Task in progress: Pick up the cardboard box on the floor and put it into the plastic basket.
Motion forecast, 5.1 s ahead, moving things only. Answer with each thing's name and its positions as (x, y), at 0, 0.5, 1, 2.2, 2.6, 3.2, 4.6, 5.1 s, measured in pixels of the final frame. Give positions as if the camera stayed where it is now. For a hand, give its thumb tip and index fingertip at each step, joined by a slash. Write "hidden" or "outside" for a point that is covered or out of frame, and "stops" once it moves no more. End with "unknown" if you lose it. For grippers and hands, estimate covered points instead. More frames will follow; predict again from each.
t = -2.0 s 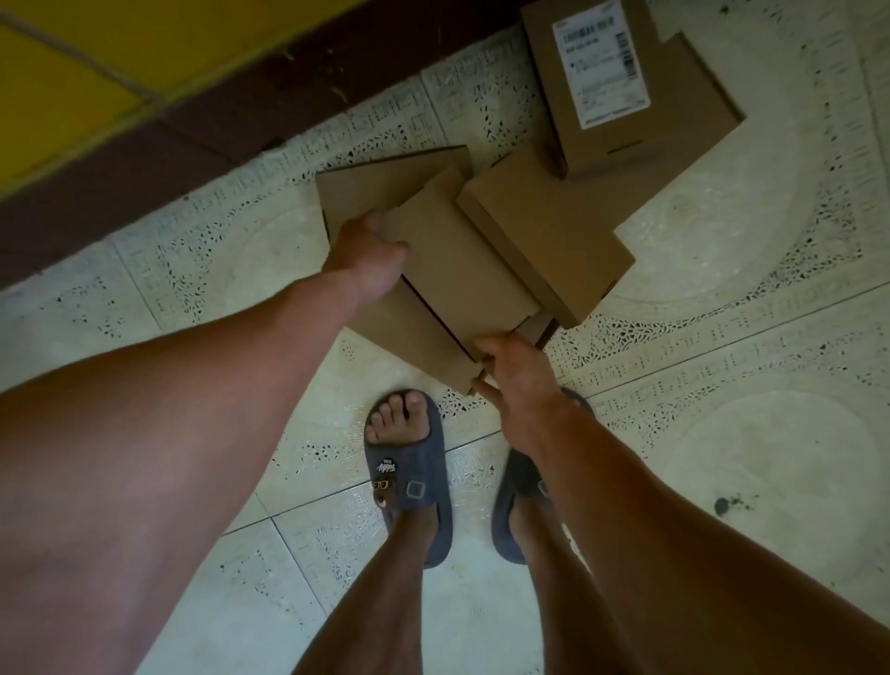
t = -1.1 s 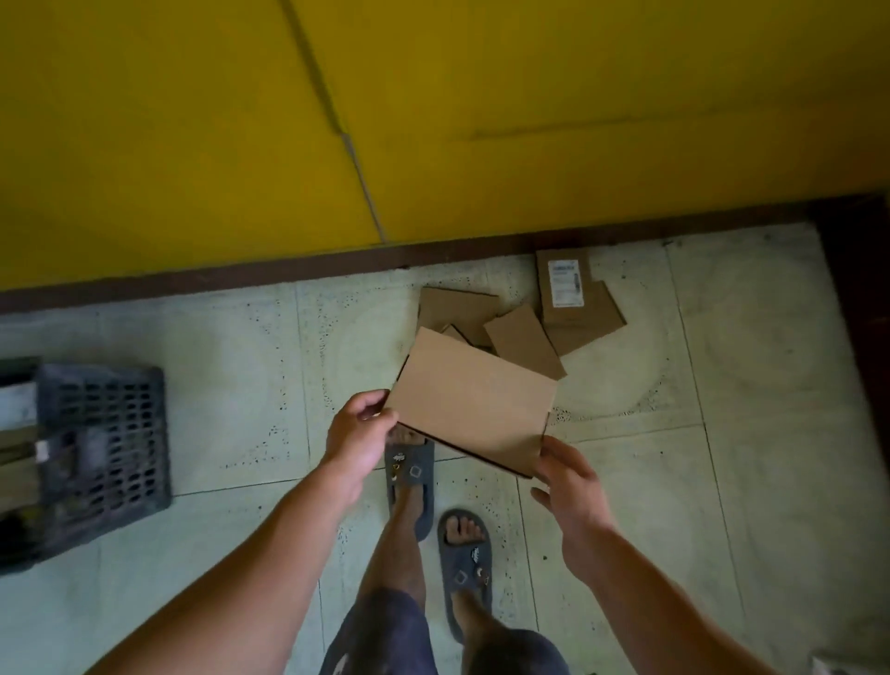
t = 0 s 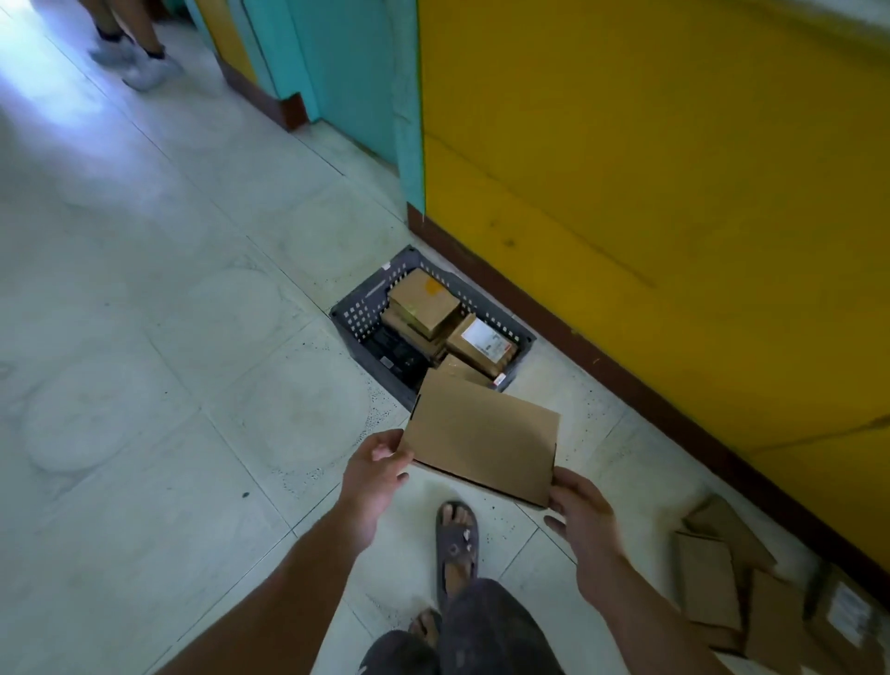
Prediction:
flat brown cardboard box: (481, 436) (418, 340) (397, 312) (392, 370) (394, 356) (388, 346) stops
left hand: (411, 455)/(410, 434) (361, 321)/(363, 312) (351, 279)/(354, 284) (372, 338)/(368, 340) (387, 321)/(390, 321) (433, 273)/(439, 280) (860, 572)/(852, 578) (743, 552)/(733, 542)
right hand: (550, 490)/(541, 471) (460, 353)/(456, 344) (412, 308)/(405, 299) (401, 369)/(400, 369) (411, 348)/(412, 349) (442, 330)/(446, 327) outside (737, 627)/(727, 629)

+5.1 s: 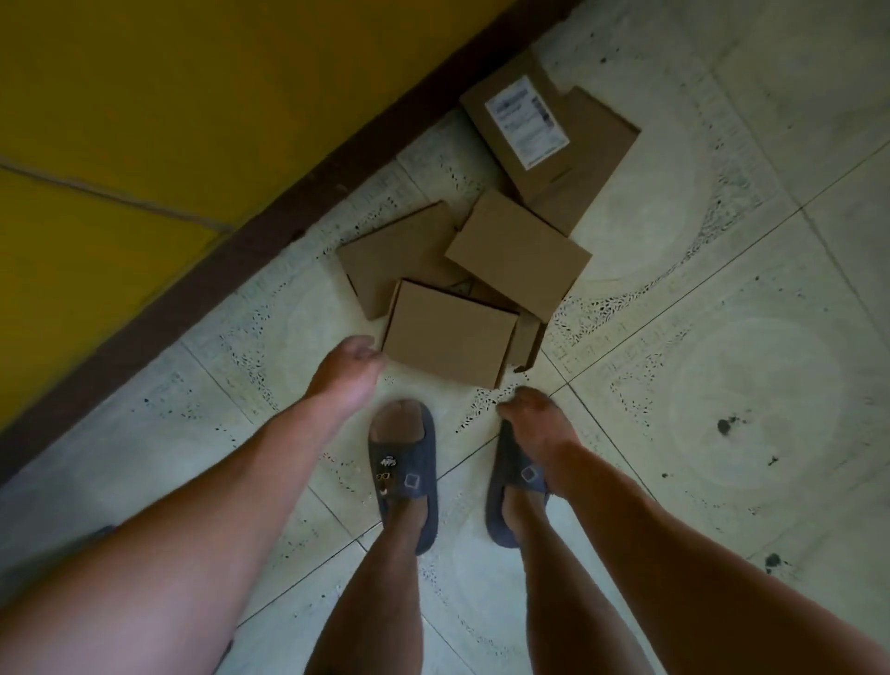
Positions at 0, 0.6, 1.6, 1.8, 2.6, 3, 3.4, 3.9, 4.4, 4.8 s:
flat brown cardboard box: (449, 334) (452, 340) hidden hidden outside outside outside outside outside outside
left hand: (383, 352)/(375, 336) (396, 334)/(398, 323) unknown
right hand: (494, 410)/(500, 397) (500, 380)/(496, 372) unknown

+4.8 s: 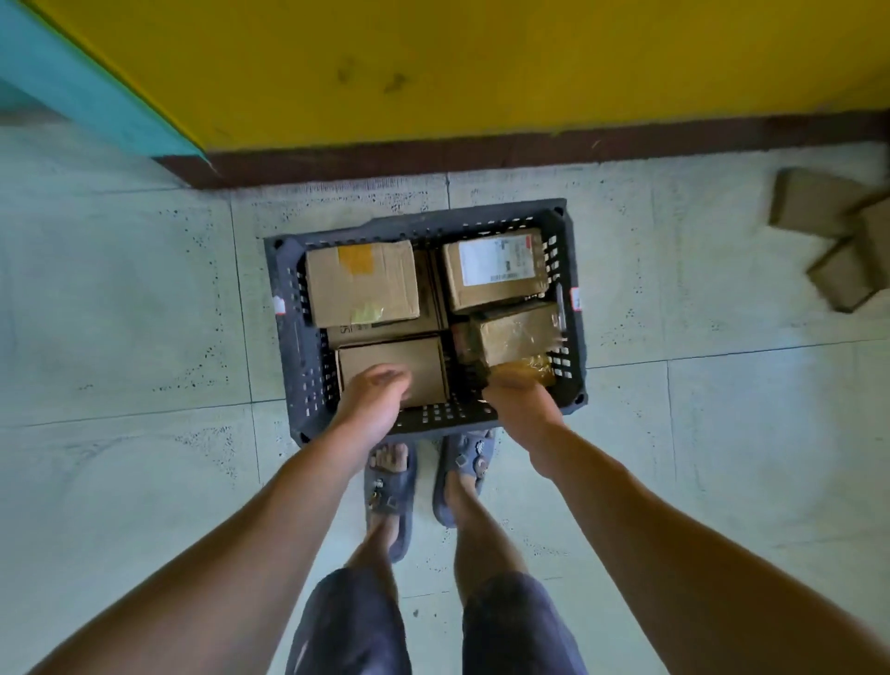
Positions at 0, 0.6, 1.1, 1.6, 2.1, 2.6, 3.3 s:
flat brown cardboard box: (877, 237) (877, 237) (877, 237) (877, 237) (877, 237) (877, 237) outside
left hand: (408, 371)/(414, 365) (880, 506)/(862, 485) outside outside outside outside outside
right hand: (491, 397)/(484, 398) outside outside outside outside outside outside

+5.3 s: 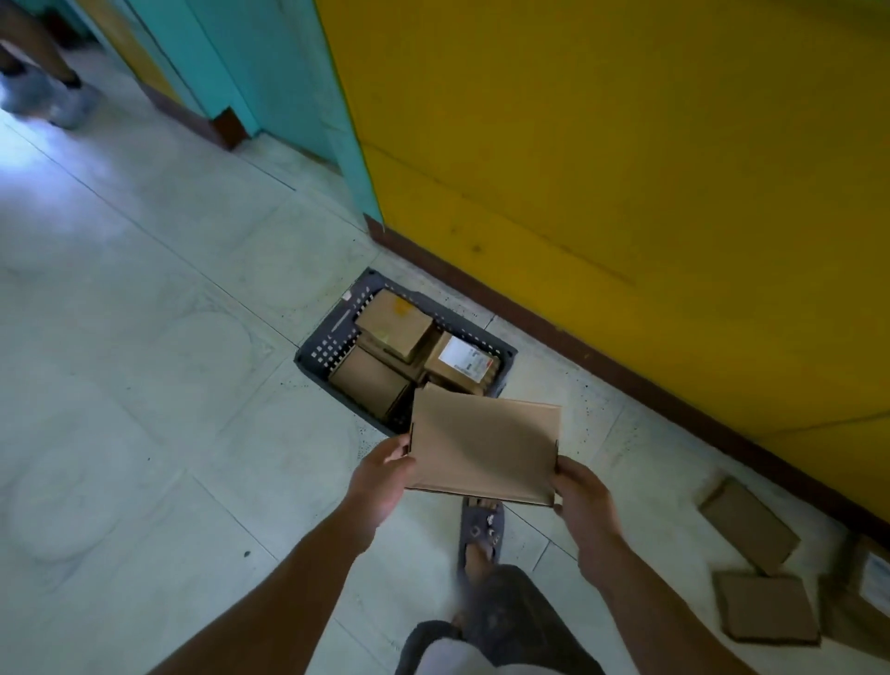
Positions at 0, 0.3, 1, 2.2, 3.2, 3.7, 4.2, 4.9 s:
flat brown cardboard box: (484, 445) (414, 394) (357, 359) (367, 373) stops
left hand: (418, 462)/(415, 438) (346, 394)/(344, 379) (319, 338)/(333, 335) (368, 342)/(377, 343) (642, 604)/(648, 610) (877, 666)/(881, 673) (876, 640)/(873, 644) (751, 612)/(737, 611)
right hand: (550, 471)/(540, 458) (464, 400)/(462, 395) (367, 373)/(365, 367) (395, 385)/(395, 386) outside outside outside (819, 632)/(811, 621)

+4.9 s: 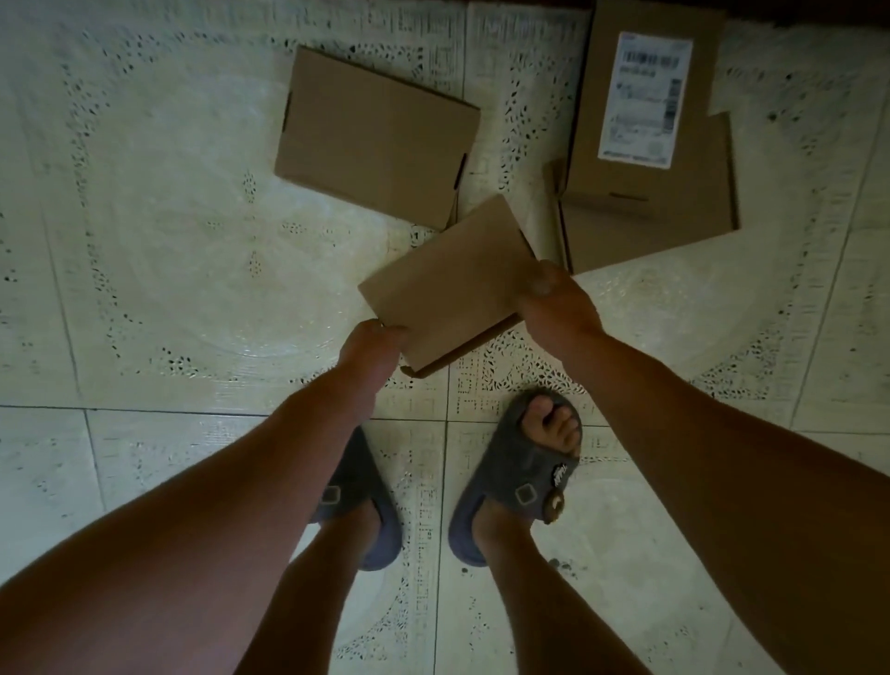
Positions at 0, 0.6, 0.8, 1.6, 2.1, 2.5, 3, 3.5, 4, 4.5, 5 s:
flat brown cardboard box: (452, 285) (426, 330) (285, 400) hidden hidden hidden hidden hidden outside outside outside
left hand: (404, 329)/(397, 334) (248, 407)/(237, 338) unknown
right hand: (523, 289)/(524, 269) (623, 395)/(573, 364) unknown

